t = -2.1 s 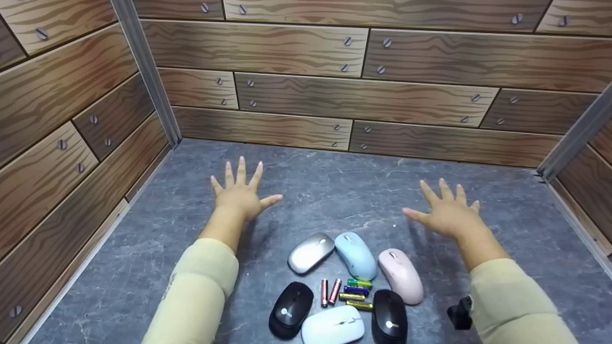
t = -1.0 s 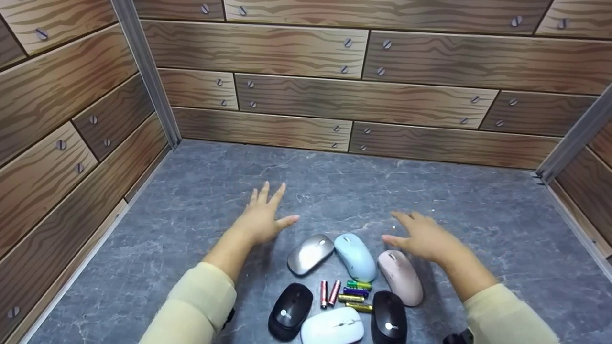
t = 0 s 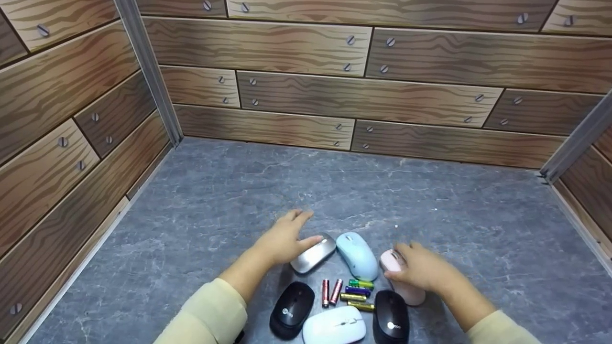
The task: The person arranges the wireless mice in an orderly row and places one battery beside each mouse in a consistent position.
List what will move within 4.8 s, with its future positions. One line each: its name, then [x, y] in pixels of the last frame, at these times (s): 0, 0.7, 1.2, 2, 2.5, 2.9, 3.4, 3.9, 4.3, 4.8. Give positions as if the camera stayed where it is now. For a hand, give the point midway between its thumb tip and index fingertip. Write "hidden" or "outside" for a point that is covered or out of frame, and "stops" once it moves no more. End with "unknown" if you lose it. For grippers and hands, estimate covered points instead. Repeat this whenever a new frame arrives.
pink mouse: [402, 277] [401, 276] [403, 263] [409, 214] [414, 204] stops
left hand: [325, 227] [330, 231] [339, 224] [363, 190] [364, 181] [366, 185] [365, 187] [357, 190] [345, 186] [335, 190]
right hand: [394, 263] [396, 267] [400, 254] [410, 207] [418, 199] [419, 205] [419, 204] [419, 202] [420, 194] [402, 194]

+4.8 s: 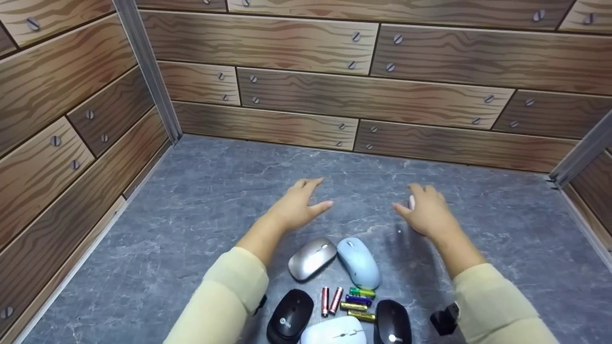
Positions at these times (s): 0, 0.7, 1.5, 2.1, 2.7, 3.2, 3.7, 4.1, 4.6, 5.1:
light blue mouse: [359, 263] [359, 263] [357, 261] [357, 260] [363, 233] [364, 212] [364, 202] stops
left hand: [337, 195] [338, 218] [343, 240] [342, 240] [343, 228] [341, 215] [337, 203] unknown
right hand: [407, 199] [377, 231] [358, 258] [361, 256] [369, 227] [370, 207] [371, 197] [372, 197] [370, 199] [367, 199]

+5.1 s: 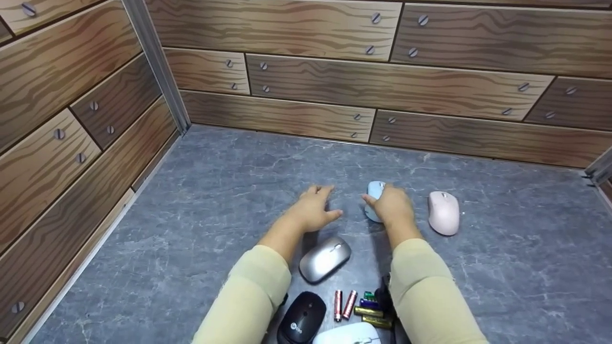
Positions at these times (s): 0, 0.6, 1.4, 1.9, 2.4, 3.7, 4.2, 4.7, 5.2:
silver mouse: [324, 259] [324, 259] [324, 259] [324, 259] [327, 259] [327, 246] [327, 215] [326, 195] [324, 197]
left hand: [345, 202] [345, 199] [351, 216] [347, 238] [342, 257] [339, 248] [339, 219] [337, 200] [334, 202]
right hand: [384, 196] [395, 196] [403, 217] [406, 243] [404, 251] [400, 231] [396, 202] [385, 192] [383, 195]

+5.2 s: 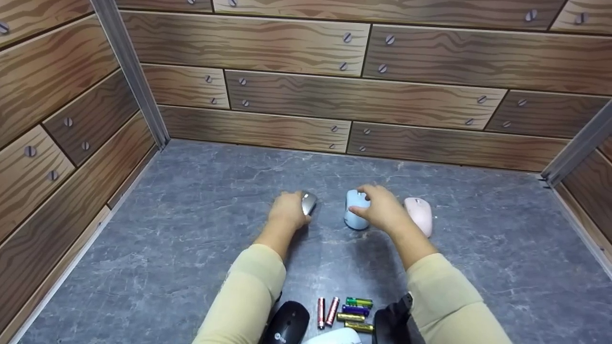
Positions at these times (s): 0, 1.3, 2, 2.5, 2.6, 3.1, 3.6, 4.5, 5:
black mouse with white logo: [288, 325] [288, 325] [288, 325] [288, 325] [288, 325] [288, 325] [287, 330] [287, 320] [293, 283]
left hand: [315, 211] [318, 206] [307, 204] [316, 211] [318, 218] [315, 276] [307, 327] [300, 317] [306, 281]
right hand: [361, 203] [360, 207] [360, 206] [362, 211] [363, 214] [361, 237] [358, 256] [358, 256] [357, 242]

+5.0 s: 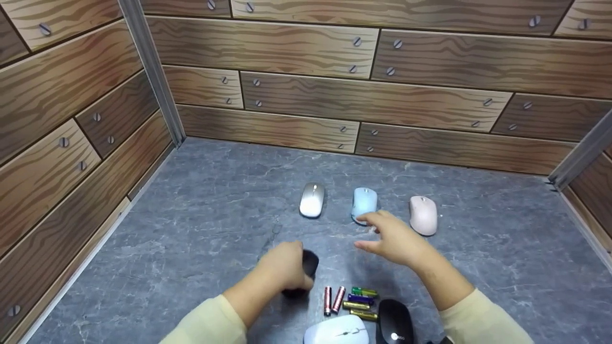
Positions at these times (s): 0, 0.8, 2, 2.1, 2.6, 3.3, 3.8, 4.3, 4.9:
black mouse with white logo: [301, 272] [307, 245] stops
white mouse: [337, 333] [337, 333] [337, 333] [337, 333] [337, 333] [337, 333] [348, 335] [353, 334] [360, 269]
left hand: [314, 271] [321, 242] [320, 238] [320, 237] [352, 266] [357, 333] [356, 325] [361, 327] [376, 267]
right hand: [363, 234] [359, 220] [364, 222] [365, 223] [364, 231] [366, 258] [369, 265] [375, 258] [388, 234]

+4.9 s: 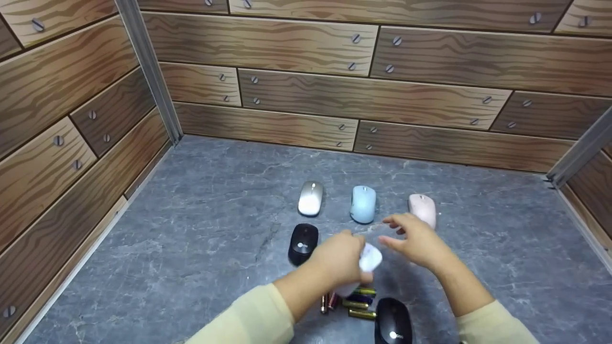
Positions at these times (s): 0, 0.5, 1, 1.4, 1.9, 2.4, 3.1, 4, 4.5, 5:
white mouse: [359, 268] [361, 251] stops
black mouse with white logo: [393, 323] [393, 323] [393, 323] [393, 323] [393, 323] [393, 323] [393, 323] [393, 324] [404, 314] [405, 312]
left hand: [375, 266] [374, 243] [373, 242] [373, 242] [375, 241] [362, 222] [356, 232] [351, 256] [352, 260] [352, 263]
right hand: [387, 233] [387, 220] [389, 221] [391, 223] [390, 224] [389, 222] [389, 233] [383, 307] [400, 310] [401, 309]

